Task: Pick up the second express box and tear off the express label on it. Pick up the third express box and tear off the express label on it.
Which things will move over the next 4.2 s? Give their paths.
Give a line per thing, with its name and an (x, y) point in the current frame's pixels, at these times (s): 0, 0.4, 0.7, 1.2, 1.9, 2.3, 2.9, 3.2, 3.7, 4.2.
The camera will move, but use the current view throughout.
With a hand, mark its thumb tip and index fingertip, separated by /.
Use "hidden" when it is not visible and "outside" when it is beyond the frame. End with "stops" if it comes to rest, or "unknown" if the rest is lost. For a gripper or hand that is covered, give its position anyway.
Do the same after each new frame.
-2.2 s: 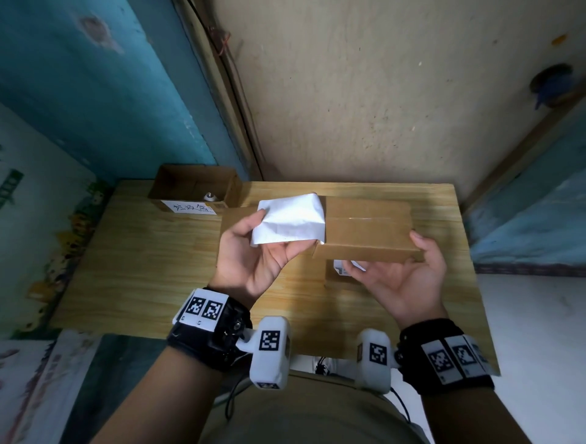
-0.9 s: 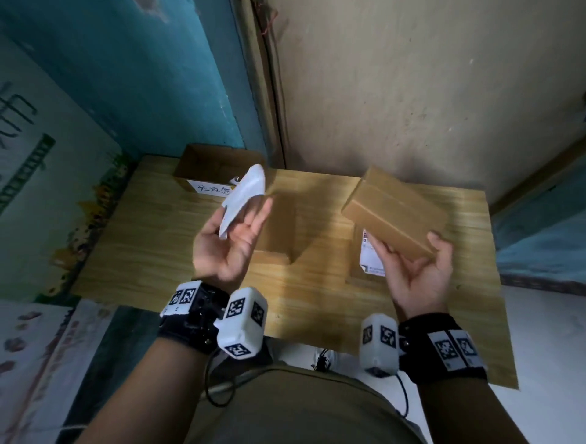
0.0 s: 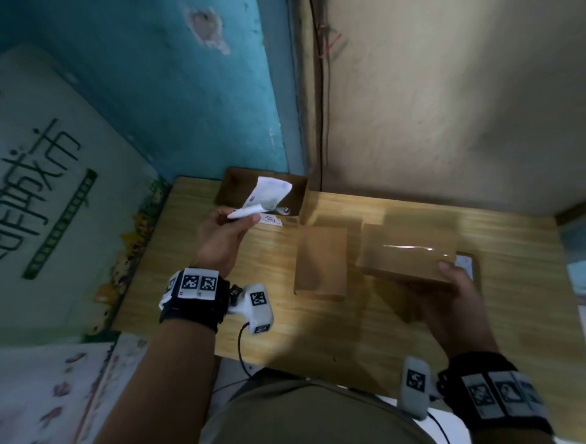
plain brown cardboard box: (407, 253) (396, 247) (391, 251) (390, 269) (354, 279) (364, 281) stops
white express label: (264, 197) (254, 186) (262, 204) (253, 204) stops
left hand: (258, 219)/(239, 214) (252, 199)/(244, 196) (253, 194)/(244, 194) (310, 238)/(309, 230) (315, 316)/(328, 245) (330, 301)/(327, 238) (347, 298)/(333, 239) (347, 297)/(326, 240) (343, 297)/(323, 240) (326, 298)/(331, 239)
right hand: (431, 263)/(429, 259) (426, 252)/(419, 240) (421, 255)/(416, 244) (412, 254)/(412, 252) (365, 267)/(386, 244) (389, 282)/(399, 248) (422, 305)/(475, 267) (423, 306)/(467, 264) (415, 309)/(434, 252) (414, 310)/(435, 252)

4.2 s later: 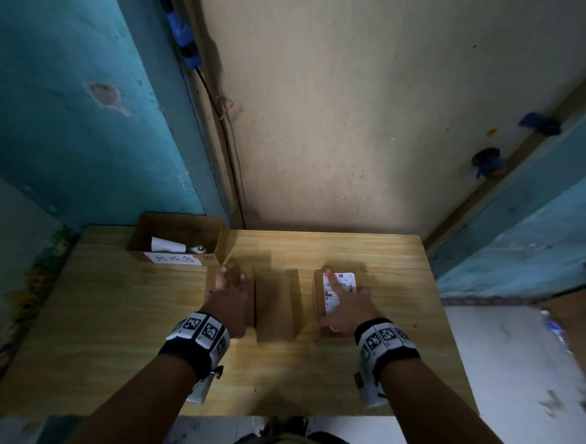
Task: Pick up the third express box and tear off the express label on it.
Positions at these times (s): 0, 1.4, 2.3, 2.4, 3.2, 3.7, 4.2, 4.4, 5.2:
taped brown cardboard box: (339, 298) (339, 298) (321, 280) (319, 281) (282, 280) (279, 285) (278, 290) (276, 294) (273, 298)
white printed barcode label: (339, 289) (339, 289) (332, 273) (338, 272) (304, 269) (300, 273) (296, 275) (295, 277) (291, 287)
left hand: (240, 326)/(241, 270) (236, 314)/(249, 280) (310, 307)/(306, 288) (308, 299)/(296, 270) (266, 287)/(284, 282) (264, 291)/(281, 283) (258, 294)/(278, 288) (258, 295)/(278, 295) (250, 297)/(276, 301)
right hand: (317, 324)/(330, 270) (313, 323)/(332, 275) (301, 290)/(340, 256) (304, 285)/(340, 254) (294, 296)/(304, 264) (294, 298)/(295, 299) (286, 300)/(290, 308) (288, 300)/(290, 307) (293, 298)/(296, 306)

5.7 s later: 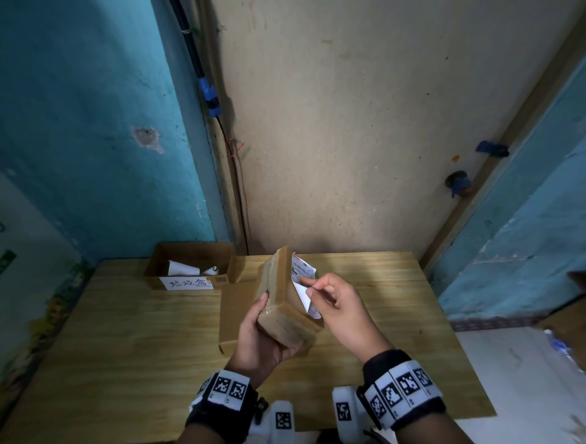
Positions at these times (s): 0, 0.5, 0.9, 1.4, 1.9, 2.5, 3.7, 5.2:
taped brown cardboard box: (287, 298) (289, 302) (289, 305) (286, 307) (284, 310) (286, 313) stops
white printed barcode label: (305, 286) (306, 289) (305, 291) (303, 293) (301, 295) (304, 298) stops
left hand: (268, 295)/(292, 302) (269, 298)/(292, 304) (269, 299)/(293, 305) (266, 302)/(289, 306) (262, 305)/(290, 312) (264, 308)/(289, 312) (266, 308)/(289, 312) (267, 310)/(292, 316)
right hand: (309, 292)/(313, 296) (310, 295)/(313, 298) (308, 297)/(303, 289) (302, 299)/(298, 304) (306, 298)/(297, 299) (307, 302)/(299, 302) (307, 303)/(299, 302) (307, 303)/(302, 307)

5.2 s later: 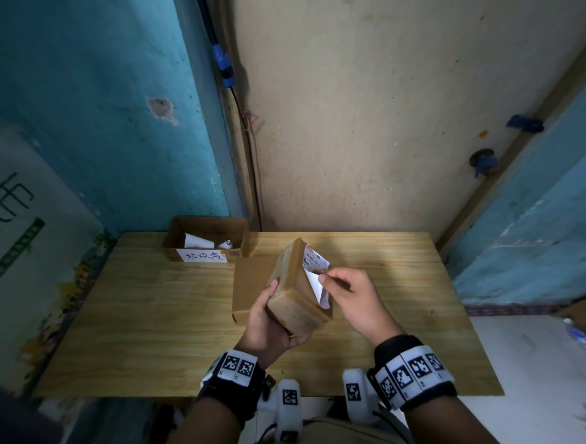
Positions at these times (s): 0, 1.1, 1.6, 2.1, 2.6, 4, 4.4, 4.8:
taped brown cardboard box: (299, 287) (294, 278) (292, 278) (292, 274) stops
white printed barcode label: (316, 276) (311, 266) stops
left hand: (278, 281)/(302, 289) (272, 274)/(298, 281) (272, 273)/(296, 280) (273, 267)/(295, 275) stops
right hand: (318, 277)/(312, 280) (318, 267)/(320, 283) (317, 267)/(315, 279) (318, 260)/(320, 274) (316, 256)/(317, 268) (320, 262)/(314, 271) stops

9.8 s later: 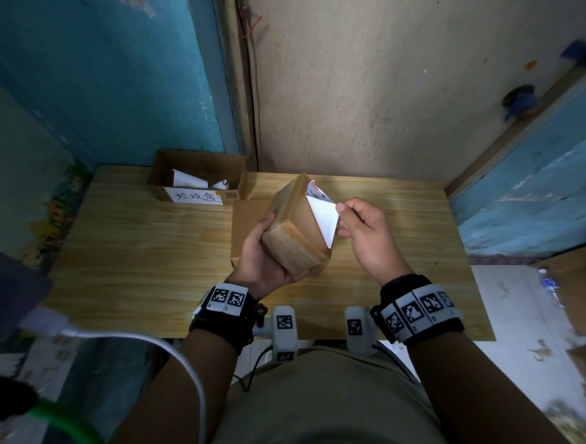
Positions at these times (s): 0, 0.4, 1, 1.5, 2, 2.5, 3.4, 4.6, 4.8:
taped brown cardboard box: (297, 225) (297, 223) (296, 222) (295, 219) (294, 222) (294, 224) (298, 224) (345, 191) (353, 194)
white printed barcode label: (322, 213) (321, 210) (319, 207) (320, 207) (321, 209) (322, 211) (325, 211) (379, 180) (400, 179)
left hand: (275, 215)/(298, 226) (278, 215)/(300, 225) (275, 216)/(298, 226) (272, 213)/(297, 222) (271, 215)/(296, 226) (272, 217)/(298, 227) (275, 217)/(301, 227) (324, 175)/(340, 194) (336, 171)/(347, 200)
right hand: (338, 205)/(337, 221) (313, 228)/(321, 217) (315, 224)/(317, 206) (327, 210)/(318, 206) (326, 214)/(324, 238) (330, 211)/(323, 198) (331, 207)/(322, 196) (392, 173)/(382, 199) (409, 180)/(432, 204)

